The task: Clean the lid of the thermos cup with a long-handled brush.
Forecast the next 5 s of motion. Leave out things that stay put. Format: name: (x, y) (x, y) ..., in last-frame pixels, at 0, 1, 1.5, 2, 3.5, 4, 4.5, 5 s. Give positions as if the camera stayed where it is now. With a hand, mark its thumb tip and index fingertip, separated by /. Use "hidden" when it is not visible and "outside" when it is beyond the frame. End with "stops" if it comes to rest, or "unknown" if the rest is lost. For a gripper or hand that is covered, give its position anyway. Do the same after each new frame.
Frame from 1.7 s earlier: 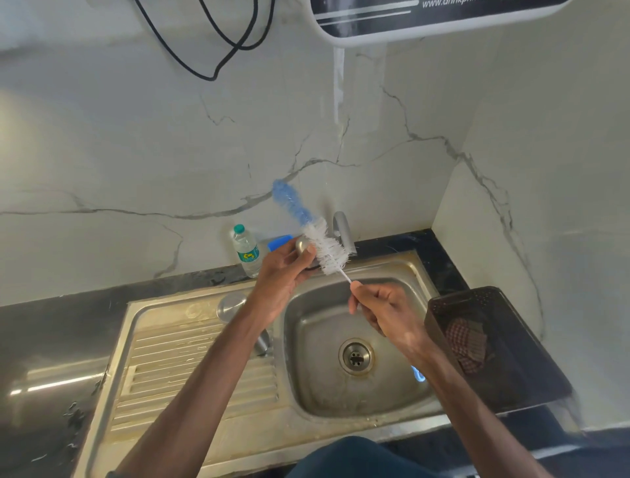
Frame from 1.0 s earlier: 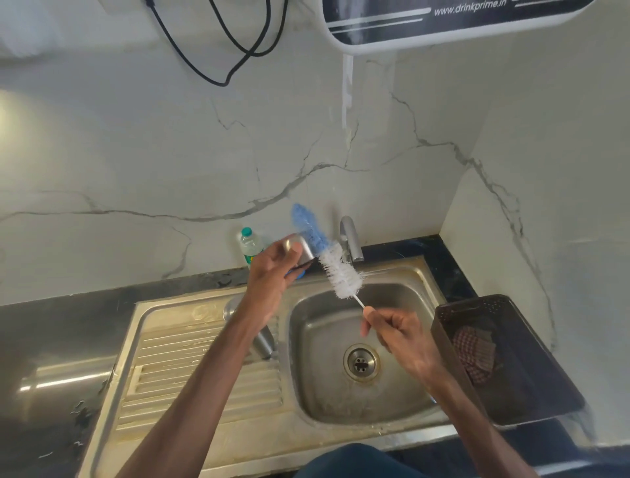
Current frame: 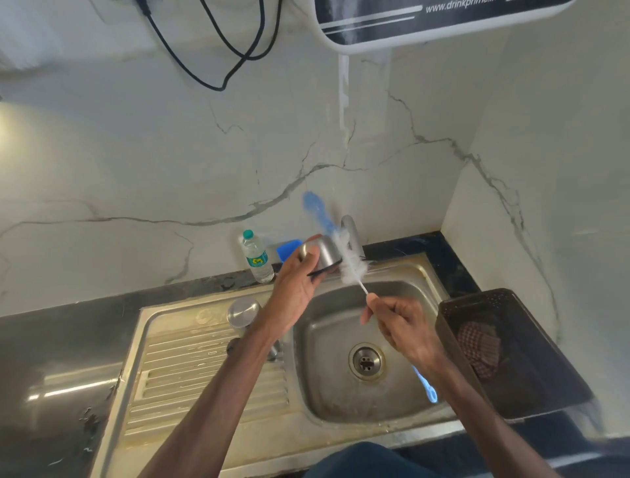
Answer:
blue and white long-handled bottle brush: (353, 268) (349, 260) (346, 270) (350, 278) (349, 284) (347, 282) (345, 290) (351, 285)
steel cup-shaped thermos lid: (321, 254) (322, 257) (316, 260) (313, 263) (297, 256) (298, 247) (294, 257) (307, 254)
left hand: (317, 258)/(334, 262) (345, 257)/(333, 249) (317, 248)/(326, 249) (327, 251)/(322, 247) (310, 248)/(309, 236) (293, 246)/(298, 244) (308, 257)/(309, 250) (303, 248)/(314, 247)
right hand: (372, 294)/(366, 323) (369, 290)/(365, 320) (369, 294)/(366, 324) (373, 303)/(370, 333) (371, 306)/(371, 338) (369, 305)/(367, 335) (367, 313)/(365, 344) (372, 309)/(369, 340)

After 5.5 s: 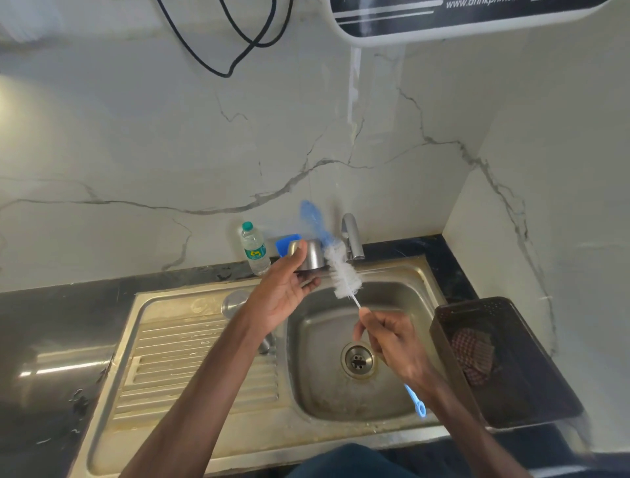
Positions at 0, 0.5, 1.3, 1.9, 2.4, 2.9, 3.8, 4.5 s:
blue and white long-handled bottle brush: (345, 281) (339, 273) (342, 277) (342, 268) (340, 260) (341, 262) (350, 262) (350, 256)
steel cup-shaped thermos lid: (308, 255) (306, 255) (298, 244) (314, 267) (317, 268) (305, 258) (305, 257) (330, 273)
left hand: (315, 252)/(322, 248) (297, 245)/(313, 247) (282, 237)/(302, 237) (322, 264)/(320, 250) (330, 268)/(322, 252) (315, 255)/(306, 241) (311, 256)/(308, 239) (335, 268)/(335, 263)
right hand: (365, 307)/(358, 339) (357, 299)/(352, 333) (358, 304)/(354, 337) (360, 295)/(356, 330) (358, 289)/(356, 322) (363, 291)/(356, 302) stops

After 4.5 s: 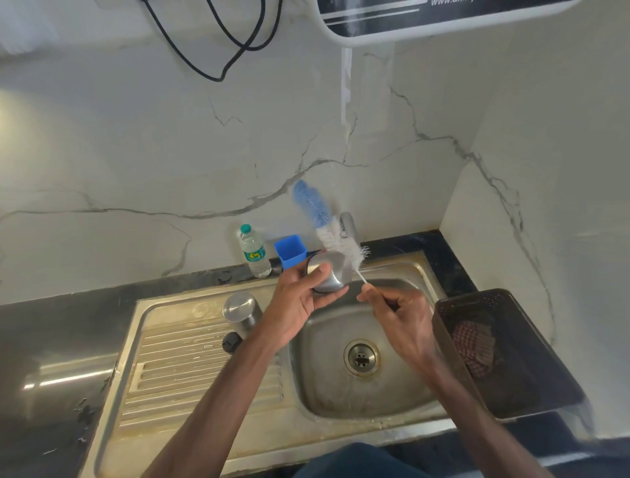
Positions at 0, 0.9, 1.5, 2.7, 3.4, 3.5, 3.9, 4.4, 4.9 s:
blue and white long-handled bottle brush: (348, 253) (342, 280) (337, 273) (337, 290) (334, 283) (333, 288) (328, 299) (268, 288) (248, 288)
steel cup-shaped thermos lid: (329, 271) (299, 274) (317, 282) (287, 284) (272, 279) (274, 287) (241, 289) (139, 319) (121, 334)
left hand: (334, 265)/(333, 261) (323, 293)/(311, 256) (339, 300)/(329, 268) (318, 284)/(316, 278) (307, 279)/(309, 267) (309, 288)/(312, 279) (281, 282)/(283, 273) (218, 310)/(210, 294) (196, 343)/(178, 322)
right hand: (367, 286)/(360, 296) (370, 302)/(387, 325) (366, 298)/(380, 326) (368, 314)/(392, 342) (362, 306)/(382, 332) (363, 310)/(379, 331) (358, 323)/(381, 353) (299, 307)/(298, 324) (282, 309)/(279, 317)

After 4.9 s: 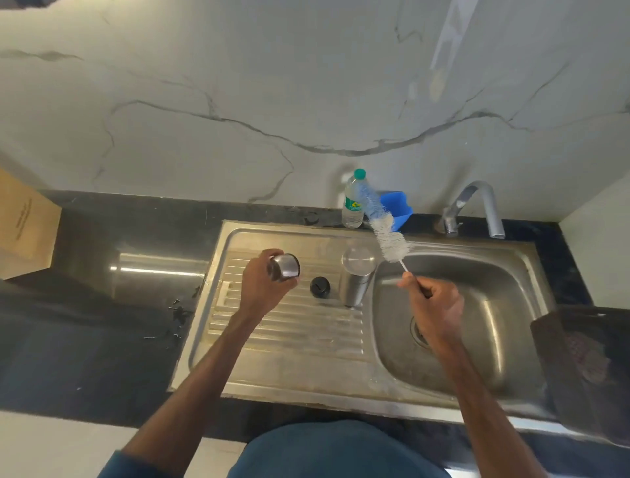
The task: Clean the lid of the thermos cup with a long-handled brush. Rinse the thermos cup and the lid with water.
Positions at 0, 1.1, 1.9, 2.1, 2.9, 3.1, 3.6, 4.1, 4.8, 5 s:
blue and white long-handled bottle brush: (394, 246) (428, 232) (430, 199) (416, 199) (420, 204) stops
steel cup-shaped thermos lid: (285, 267) (295, 286) stops
steel thermos body: (356, 275) (356, 275) (356, 275) (356, 275) (356, 275) (356, 275) (361, 273) (415, 281) (451, 281) (454, 285)
left hand: (300, 282)/(283, 256) (295, 295)/(290, 254) (326, 261)/(326, 242) (330, 261)/(332, 241) (333, 274)/(339, 244) (344, 290)/(345, 241) (383, 289)/(371, 251) (412, 317)/(407, 275) (437, 275)/(436, 264) (449, 270)/(447, 262)
right hand: (408, 274)/(401, 280) (460, 248)/(451, 252) (466, 188)/(461, 176) (449, 185)/(442, 177) (450, 192)/(442, 187) (442, 201)/(438, 189) (402, 269)/(407, 302) (454, 266)/(449, 272) (447, 274)/(475, 255) (448, 277)/(475, 261)

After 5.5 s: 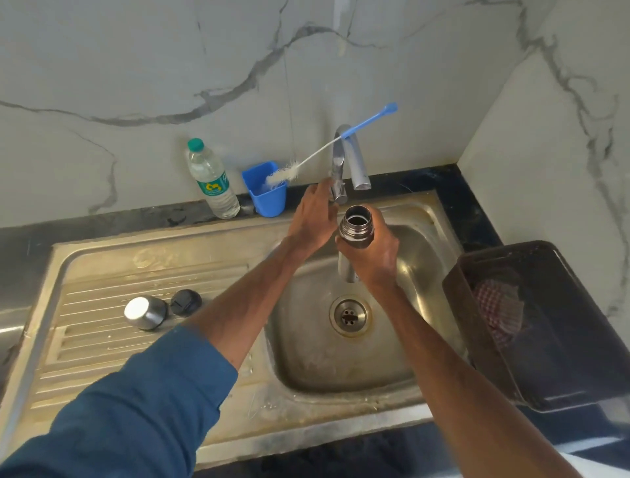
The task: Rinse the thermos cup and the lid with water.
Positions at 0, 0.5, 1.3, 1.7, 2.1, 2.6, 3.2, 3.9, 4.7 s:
steel thermos body: (353, 244) (349, 247) (348, 264) (345, 263) (334, 274) (323, 268) (338, 254) (341, 288) (346, 270)
chrome tap lever: (334, 194) (339, 194) (331, 191) (333, 189) (331, 191) (328, 198) (329, 204) (332, 203) (332, 209)
left hand: (335, 206)/(335, 188) (345, 191)/(344, 185) (318, 202)/(321, 201) (317, 199)/(317, 208) (319, 201)/(320, 208) (323, 218)/(325, 197) (319, 210)/(322, 209) (322, 204)/(324, 201) (330, 255)/(336, 248)
right hand: (337, 240)/(355, 213) (335, 244)/(349, 217) (332, 262)/(348, 236) (330, 258)/(349, 228) (323, 262)/(342, 238) (348, 248)/(347, 247) (349, 248)/(344, 255) (333, 265)/(346, 243) (330, 257)/(349, 231)

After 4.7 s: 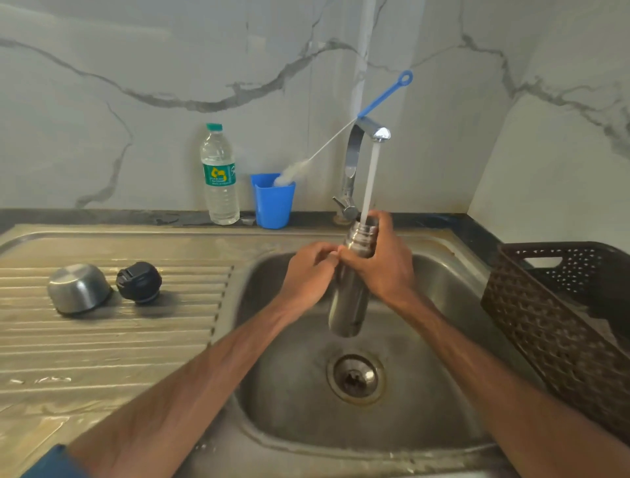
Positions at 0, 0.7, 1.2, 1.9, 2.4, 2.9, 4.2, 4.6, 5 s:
steel thermos body: (353, 281) (354, 280) (351, 281) (345, 289) (331, 274) (343, 259) (353, 280) (354, 292) (349, 288)
left hand: (335, 254)/(343, 250) (349, 294)/(333, 265) (354, 303)/(336, 268) (354, 321)/(332, 280) (341, 280)/(322, 240) (362, 250)/(328, 238) (335, 298)/(329, 292) (336, 300)/(330, 294) (334, 294)/(326, 284)
right hand: (335, 252)/(360, 223) (340, 248)/(366, 220) (336, 250)/(360, 221) (345, 248)/(372, 233) (355, 269)/(353, 279) (363, 261)/(351, 276) (339, 253)/(364, 221) (337, 259)/(361, 232) (335, 256)/(362, 227)

